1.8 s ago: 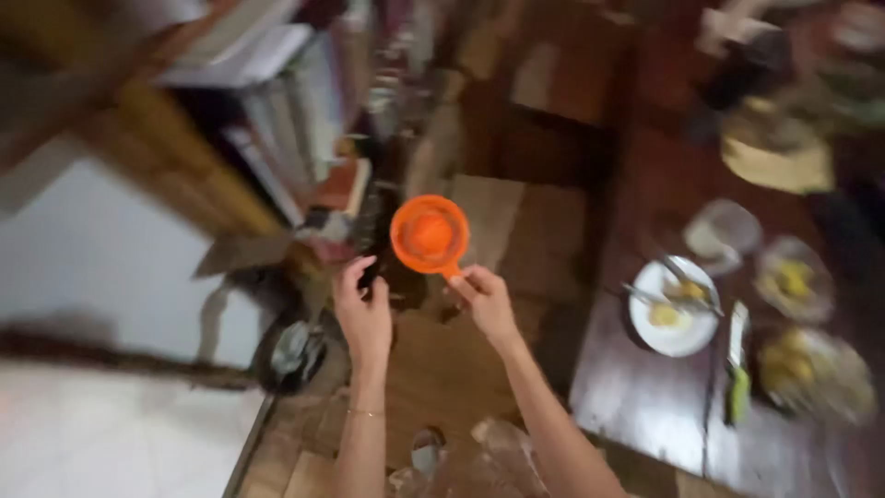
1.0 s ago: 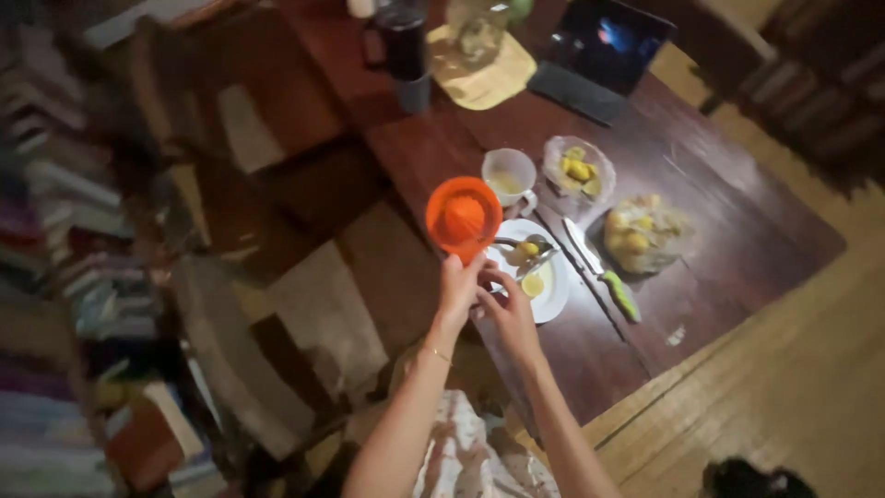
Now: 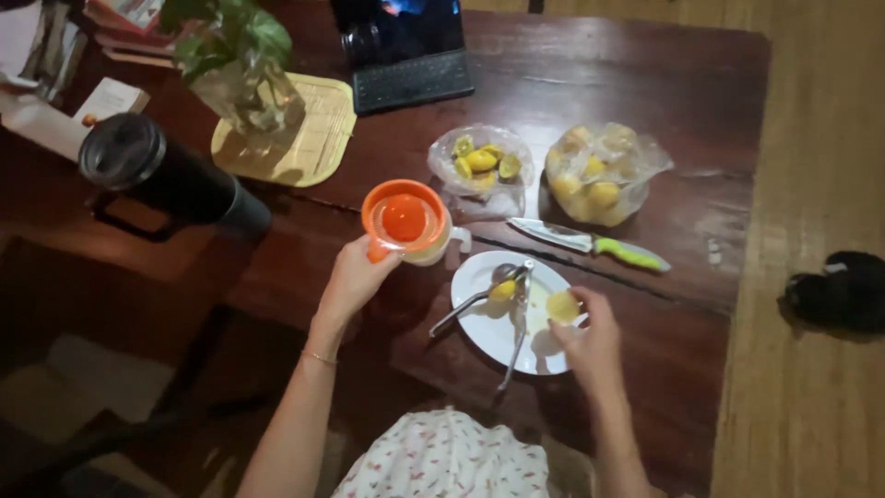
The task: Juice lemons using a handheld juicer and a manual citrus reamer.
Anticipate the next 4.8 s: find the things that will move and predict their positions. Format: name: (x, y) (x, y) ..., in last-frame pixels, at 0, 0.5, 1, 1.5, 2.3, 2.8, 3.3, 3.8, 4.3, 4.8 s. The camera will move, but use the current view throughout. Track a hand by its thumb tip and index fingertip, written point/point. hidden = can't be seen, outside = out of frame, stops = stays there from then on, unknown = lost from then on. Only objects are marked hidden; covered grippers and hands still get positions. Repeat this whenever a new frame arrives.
orange plastic citrus reamer: (404, 219) (426, 239) (423, 228) (446, 236) (444, 245) (447, 242) (441, 246) stops
yellow lemon half: (561, 307) (487, 228) (449, 218) (443, 230) (447, 236) (445, 235) (453, 232) (460, 228) stops
left hand: (396, 250)/(390, 242) (414, 264)/(418, 240) (438, 266)/(412, 183) (460, 276)/(442, 193) (451, 283)/(440, 200) (454, 277)/(443, 196) (457, 232)/(470, 213) (462, 224)/(480, 206) (462, 223)/(479, 207) (463, 215)/(479, 198)
right hand: (552, 322)/(572, 290) (483, 248)/(488, 205) (452, 241)/(448, 206) (447, 251)/(435, 211) (449, 241)/(454, 216) (446, 243)/(444, 213) (458, 237)/(454, 215) (464, 234)/(462, 213) (460, 235)/(461, 214) (457, 230)/(455, 210)

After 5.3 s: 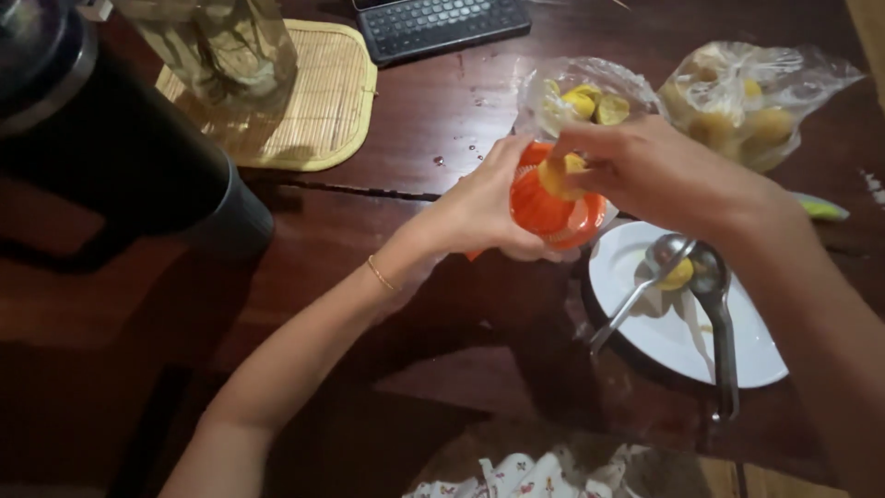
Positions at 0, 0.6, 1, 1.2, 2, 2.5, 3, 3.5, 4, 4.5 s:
orange plastic citrus reamer: (552, 199) (547, 189) (549, 187) (557, 181) (560, 171) (554, 164) (542, 165) (560, 177) (565, 179) (571, 181)
yellow lemon half: (561, 176) (560, 174) (558, 168) (566, 165) (564, 152) (557, 146) (558, 159) (559, 173) (557, 185) (571, 177)
left hand: (555, 263)/(542, 142) (560, 261)/(534, 127) (559, 248)/(544, 128) (562, 244)/(550, 130) (548, 233)/(541, 115) (557, 237)/(553, 115) (559, 245)/(548, 121) (565, 253)/(556, 144) (566, 257)/(550, 120) (566, 267)/(547, 124)
right hand: (565, 182)/(553, 156) (551, 172)/(571, 157) (548, 176)/(576, 156) (566, 181)/(546, 129) (558, 157)/(580, 160) (557, 182)/(544, 141) (548, 184)/(560, 144) (551, 170)/(556, 113) (581, 214)/(548, 179) (625, 215)/(552, 170)

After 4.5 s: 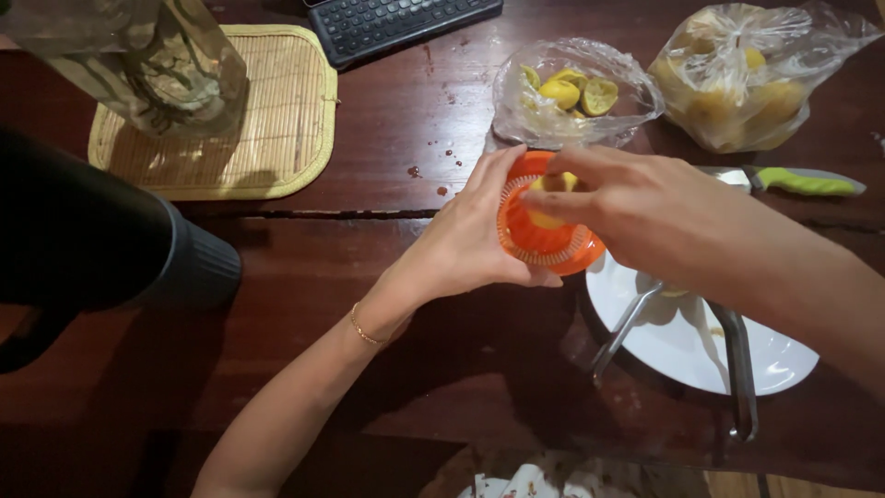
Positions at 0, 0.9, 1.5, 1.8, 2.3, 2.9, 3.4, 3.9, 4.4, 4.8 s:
orange plastic citrus reamer: (550, 213) (540, 192) (546, 196) (546, 194) (544, 190) (545, 192) (541, 187) (539, 181) (543, 194) (538, 187)
yellow lemon half: (552, 199) (531, 182) (549, 181) (546, 174) (541, 172) (541, 182) (539, 177) (533, 169) (537, 182) (537, 176)
left hand: (556, 293)/(521, 144) (560, 266)/(532, 134) (554, 269)/(519, 125) (553, 267)/(525, 128) (554, 266)/(519, 122) (550, 264)/(520, 121) (549, 261)/(523, 119) (538, 251)/(518, 118) (545, 262)/(517, 125) (547, 259)/(516, 121)
right hand: (612, 234)/(531, 194) (542, 224)/(531, 167) (547, 204)/(517, 148) (586, 219)/(517, 162) (567, 216)/(515, 158) (557, 192)/(526, 166) (543, 202)/(533, 161) (533, 215)/(535, 161) (544, 195)/(522, 170) (546, 196)/(527, 157)

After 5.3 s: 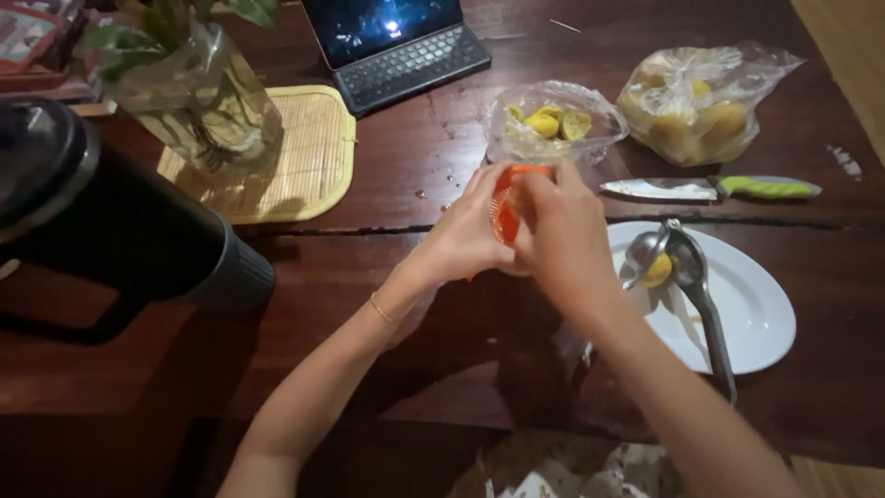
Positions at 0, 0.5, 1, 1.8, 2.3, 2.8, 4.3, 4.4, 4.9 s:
orange plastic citrus reamer: (523, 210) (507, 230) (515, 236) (484, 218) (583, 196) hidden hidden hidden (502, 201)
left hand: (522, 254)/(509, 155) (530, 277)/(517, 174) (532, 281)/(507, 159) (503, 274)/(493, 185) (577, 270)/(547, 177) (533, 255)/(484, 184) (528, 288)/(464, 199) (526, 283)/(465, 200) (520, 247)/(462, 166)
right hand: (519, 215)/(517, 182) (490, 170)/(503, 151) (495, 196)/(466, 145) (454, 198)/(430, 145) (533, 234)/(487, 133) (473, 159)/(462, 110) (459, 216)/(438, 154) (462, 200)/(444, 144) (481, 176)/(480, 127)

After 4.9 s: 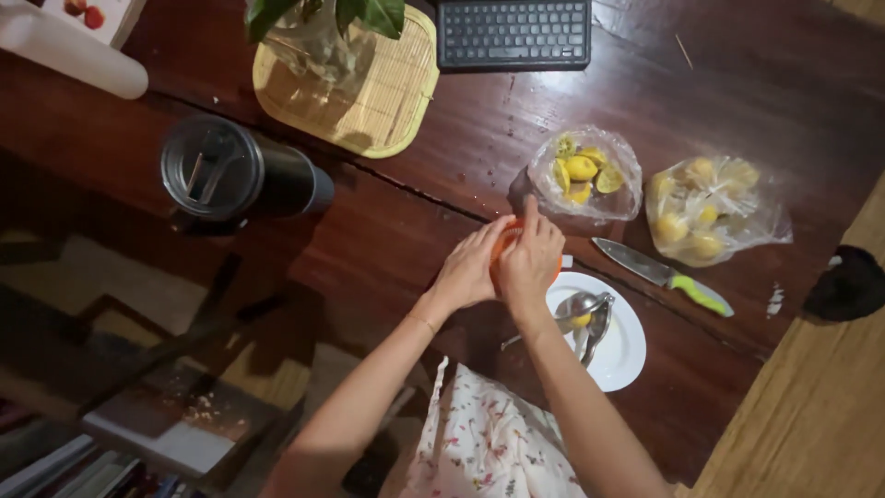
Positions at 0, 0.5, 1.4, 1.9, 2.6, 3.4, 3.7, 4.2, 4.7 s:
orange plastic citrus reamer: (520, 255) (531, 268) (532, 266) (541, 271) (541, 274) (512, 290) (505, 278) (498, 280) (497, 272)
yellow lemon half: hidden (533, 274) (533, 268) (534, 269) (540, 277) (505, 277) (499, 269) stops
left hand: (515, 287)/(508, 216) (528, 290)/(537, 260) (534, 278)/(533, 259) (538, 276)/(536, 259) (524, 285)/(548, 265) (499, 320)/(487, 239) (478, 285)/(490, 235) (499, 313)/(486, 232) (490, 301)/(482, 230)
right hand: (516, 229)/(532, 196) (547, 300)/(569, 234) (522, 303)/(562, 236) (521, 310)/(566, 237) (523, 314)/(563, 240) (503, 302)/(493, 272) (504, 296)/(495, 270) (518, 296)/(479, 273) (483, 299)/(481, 261)

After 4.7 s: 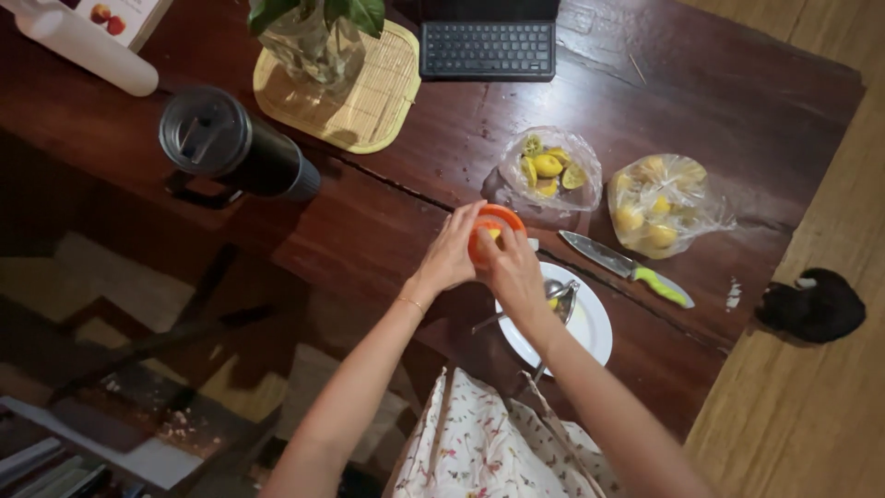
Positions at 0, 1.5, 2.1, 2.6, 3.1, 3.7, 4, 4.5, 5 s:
left hand: (488, 268)/(482, 200) (484, 263)/(485, 205) (472, 255)/(484, 207) (498, 274)/(484, 205) (492, 265)/(485, 206) (506, 284)/(488, 206) (499, 275)/(487, 206) (493, 252)/(490, 203) (493, 255)/(487, 202)
right hand: (481, 265)/(480, 227) (489, 231)/(492, 231) (501, 265)/(504, 222) (498, 260)/(490, 235) (489, 252)/(491, 238) (497, 265)/(492, 246) (491, 257)/(489, 244) (488, 244)/(495, 232) (490, 248)/(501, 234)

